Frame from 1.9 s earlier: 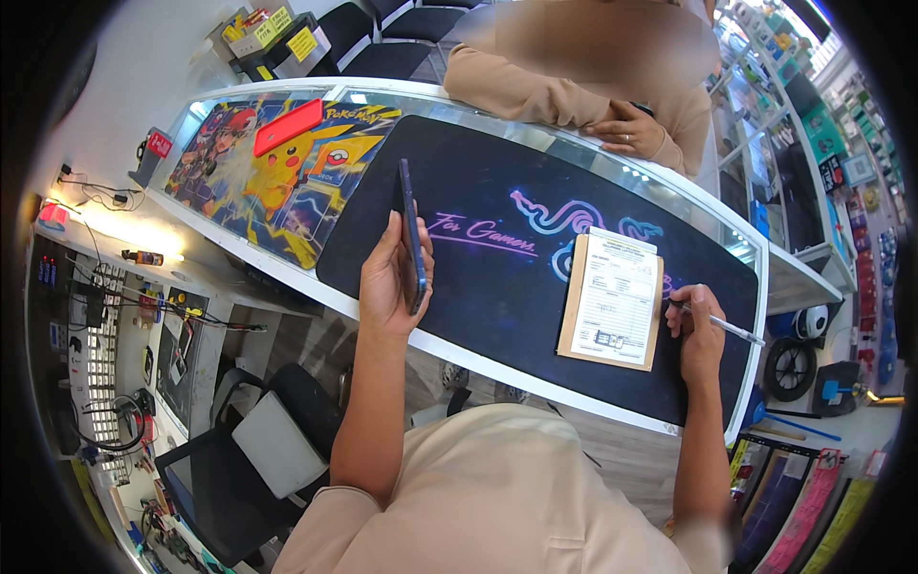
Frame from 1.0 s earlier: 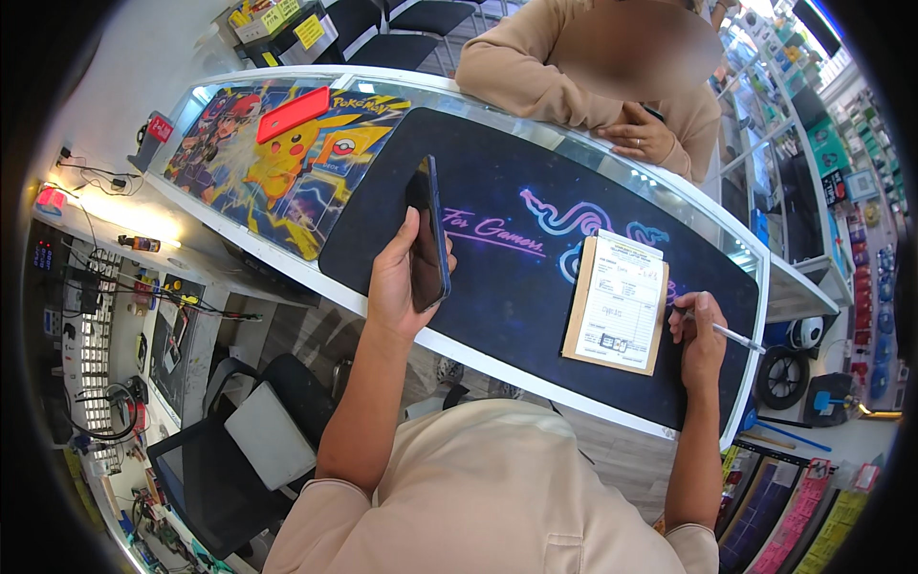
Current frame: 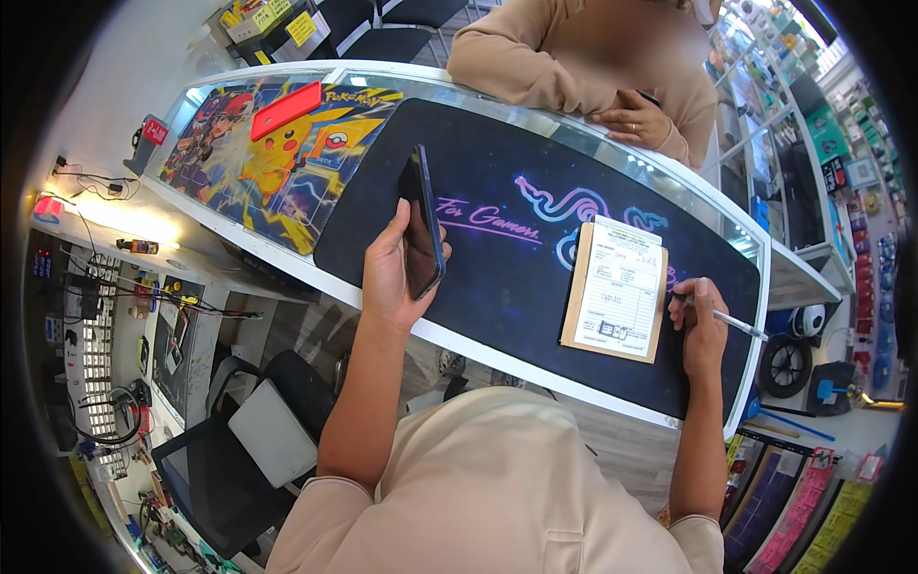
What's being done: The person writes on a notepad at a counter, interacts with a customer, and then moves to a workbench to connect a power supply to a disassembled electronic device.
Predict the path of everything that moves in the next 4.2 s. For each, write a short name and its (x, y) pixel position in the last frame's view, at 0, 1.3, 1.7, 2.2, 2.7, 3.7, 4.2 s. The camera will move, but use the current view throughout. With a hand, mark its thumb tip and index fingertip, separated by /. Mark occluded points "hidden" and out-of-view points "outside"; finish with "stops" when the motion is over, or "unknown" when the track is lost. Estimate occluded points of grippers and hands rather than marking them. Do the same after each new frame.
dark blue smartphone: (420, 224) (421, 218) (420, 217) (388, 223) (388, 222) (410, 213) (423, 211)
left hand: (399, 201)/(420, 208) (400, 202)/(413, 213) (400, 200)/(416, 208) (377, 204)/(423, 192) (379, 203)/(420, 194) (406, 193)/(431, 187) (420, 190)/(451, 185)

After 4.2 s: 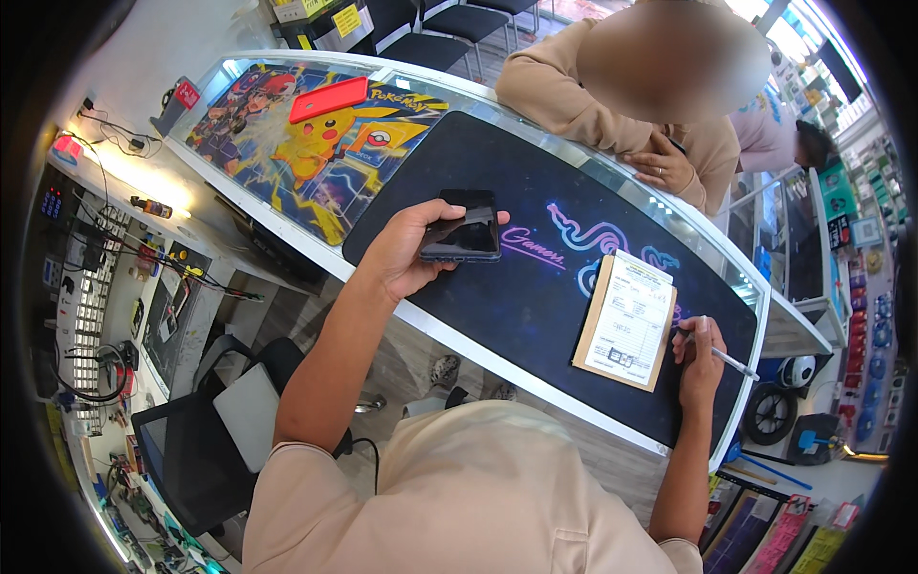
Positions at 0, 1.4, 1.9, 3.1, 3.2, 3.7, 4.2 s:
dark blue smartphone: (462, 227) (455, 225) (453, 224) (459, 217) (459, 217) (441, 209) (409, 199)
clear ballpoint pen: (720, 354) (718, 355) hidden (717, 342) (729, 350) (729, 397) (727, 394)
left hand: (462, 206)/(488, 206) (456, 203)/(482, 208) (455, 204)/(481, 207) (617, 342)/(630, 308) (626, 356)/(642, 317) (450, 240)/(412, 190) (377, 206)/(406, 187)

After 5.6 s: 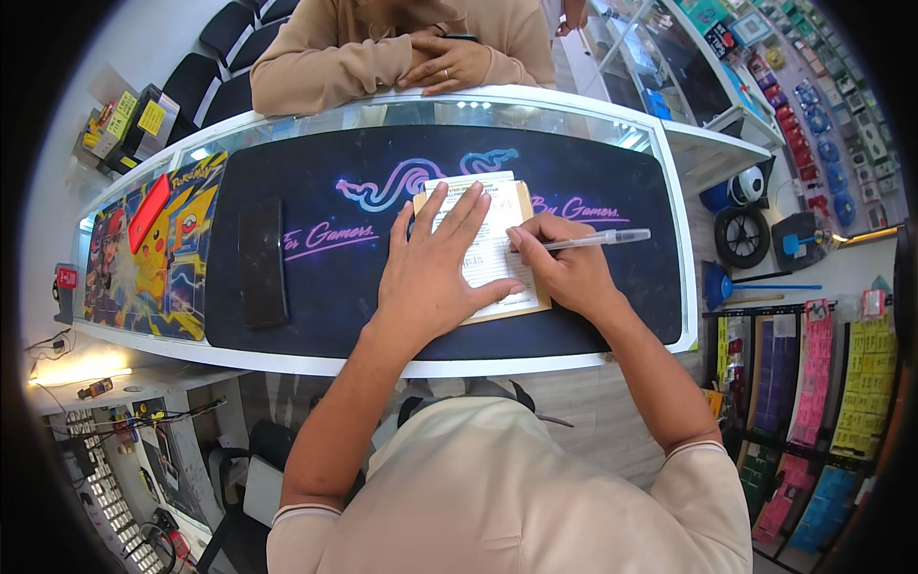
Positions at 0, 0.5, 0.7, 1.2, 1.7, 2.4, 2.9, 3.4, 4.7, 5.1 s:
dark blue smartphone: (262, 264) (262, 264) (262, 264) (262, 264) (262, 264) (262, 264) (262, 264) (262, 264) (280, 232) (257, 242)
clear ballpoint pen: (579, 241) (582, 235) (588, 222) (586, 237) (588, 241) (610, 221) (674, 234) (799, 272) (467, 288) (509, 275)
right hand: (513, 240)/(518, 246) (513, 238)/(522, 244) (519, 229)/(522, 242) (518, 236)/(520, 242) (516, 239)/(522, 245) (563, 193)/(543, 217) (832, 325)/(803, 269) (694, 231)/(639, 228) (404, 256)/(389, 234) (469, 225)/(460, 209)

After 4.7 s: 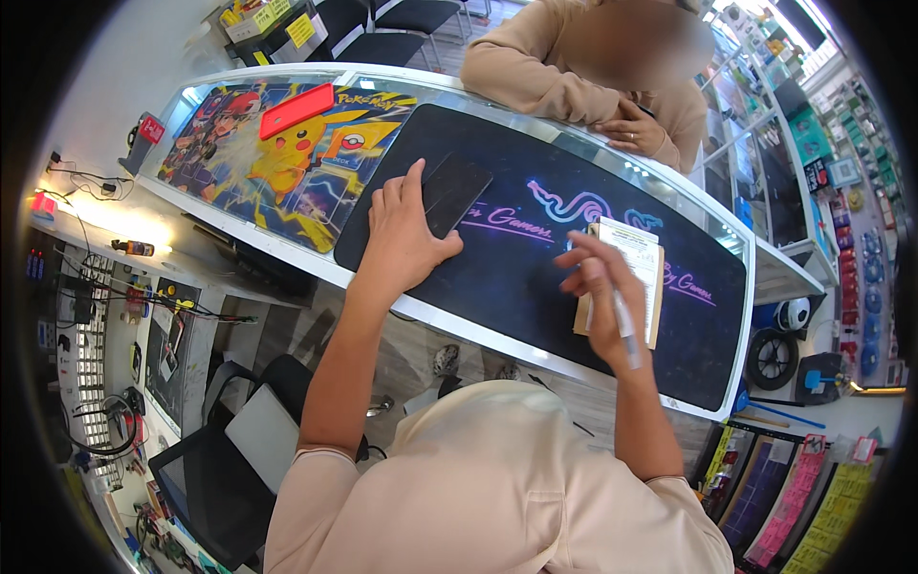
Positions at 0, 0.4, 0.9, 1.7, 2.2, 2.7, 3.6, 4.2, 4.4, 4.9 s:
dark blue smartphone: (453, 195) (433, 192) (406, 213) (429, 213) stops
clear ballpoint pen: (621, 309) (650, 311) (714, 302) (677, 294) (710, 291) (691, 298) (686, 294) (691, 287) (720, 331) (720, 331)
brown cardboard-backed notepad: (621, 286) (621, 286) (621, 286) (621, 286) (621, 286) (621, 286) (621, 286) (621, 286) (621, 286) (608, 303)
white job order form: (630, 276) (630, 276) (630, 276) (630, 276) (630, 276) (630, 276) (630, 276) (631, 267) (656, 227) (615, 297)
left hand: (449, 233)/(418, 165) (441, 234)/(402, 162) (392, 200)/(449, 191) (543, 261)/(538, 207) (586, 324)/(617, 242) (593, 332)/(625, 246) (589, 334)/(625, 248) (597, 303)/(621, 245) (633, 200)/(636, 214) (611, 229)/(609, 221)
right hand: (586, 266)/(572, 244) (641, 264)/(628, 249) (704, 296)/(690, 312) (680, 326)/(690, 315) (696, 321)/(695, 322) (643, 287)/(640, 299) (639, 288)/(636, 299) (682, 304)/(688, 330) (705, 299)/(670, 303) (650, 331)/(626, 340)

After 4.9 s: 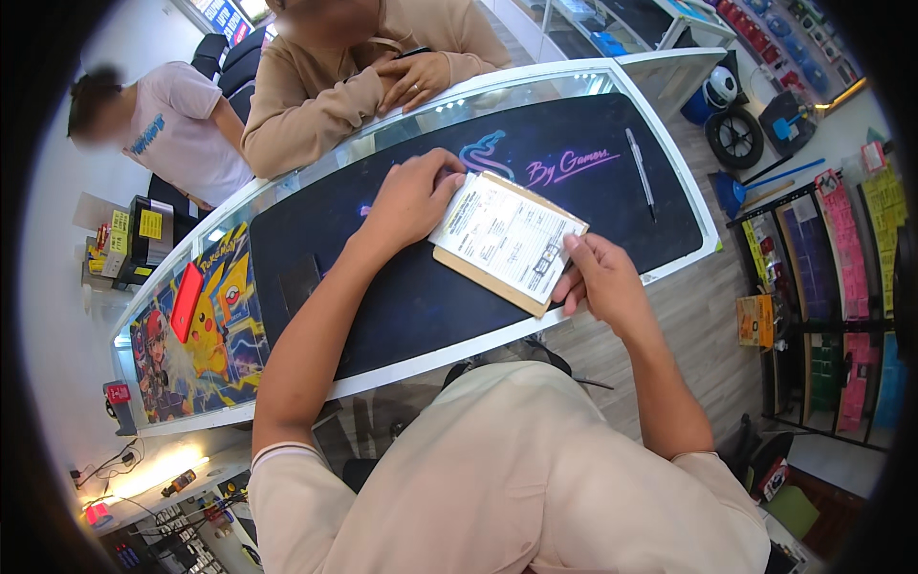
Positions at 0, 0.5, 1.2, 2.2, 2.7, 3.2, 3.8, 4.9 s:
white job order form: (509, 237) (505, 240) (514, 247) (469, 238) (490, 211) (451, 208) (451, 209) (472, 57)
left hand: (461, 181)/(457, 174) (471, 177)/(472, 175) (455, 200)/(471, 172) (378, 278)/(482, 198) (442, 222)/(468, 183) (384, 237)/(437, 179) (400, 227)/(439, 183) (345, 267)/(359, 246)
right hand: (568, 237)/(555, 260) (561, 251)/(552, 275) (558, 285)/(544, 306) (496, 310)/(504, 272) (480, 251)/(478, 224) (443, 244)/(457, 210) (445, 240)/(455, 211) (469, 91)/(477, 69)

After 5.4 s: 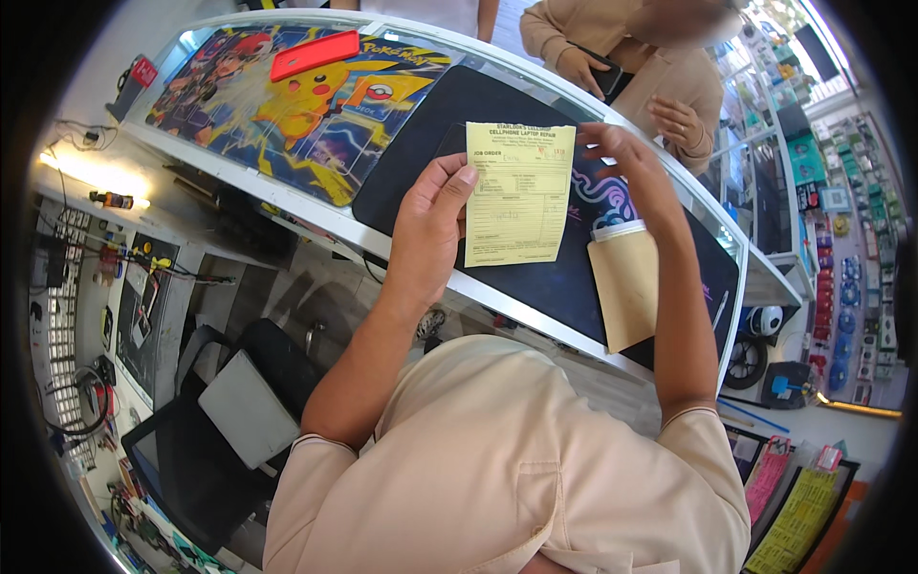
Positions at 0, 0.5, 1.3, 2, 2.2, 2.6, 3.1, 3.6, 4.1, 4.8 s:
dark blue smartphone: (448, 143) (452, 178) (524, 405) (382, 434) (318, 451) (264, 446) (219, 402) (211, 399) (289, 464) (403, 526)
clear ballpoint pen: (714, 324) (714, 324) (722, 316) (601, 289) (534, 276) hidden hidden hidden hidden hidden
white job order form: (660, 142) (605, 123) (605, 123) (605, 123) (605, 123) (605, 123) hidden hidden hidden hidden
yellow job order copy: (518, 194) (611, 230) (543, 332) (332, 385) (269, 416) (222, 421) (196, 401) (182, 378) (242, 453) (359, 521)
left hand: (470, 167)/(486, 163) (471, 195)/(441, 121) (531, 327)/(522, 295) (309, 405)/(306, 370) (253, 432)/(251, 403) (213, 439)/(213, 423) (189, 418)/(196, 410) (177, 394)/(182, 383) (229, 464)/(237, 447) (353, 530)/(347, 509)
right hand: (588, 142)/(584, 143) (633, 233)/(623, 221) (707, 306)/(717, 294) (525, 201)/(530, 190) (392, 211)/(401, 215) (178, 276)/(182, 274) (190, 276)/(198, 278) (147, 325)/(160, 334) (212, 439)/(212, 435) (326, 527)/(320, 518)

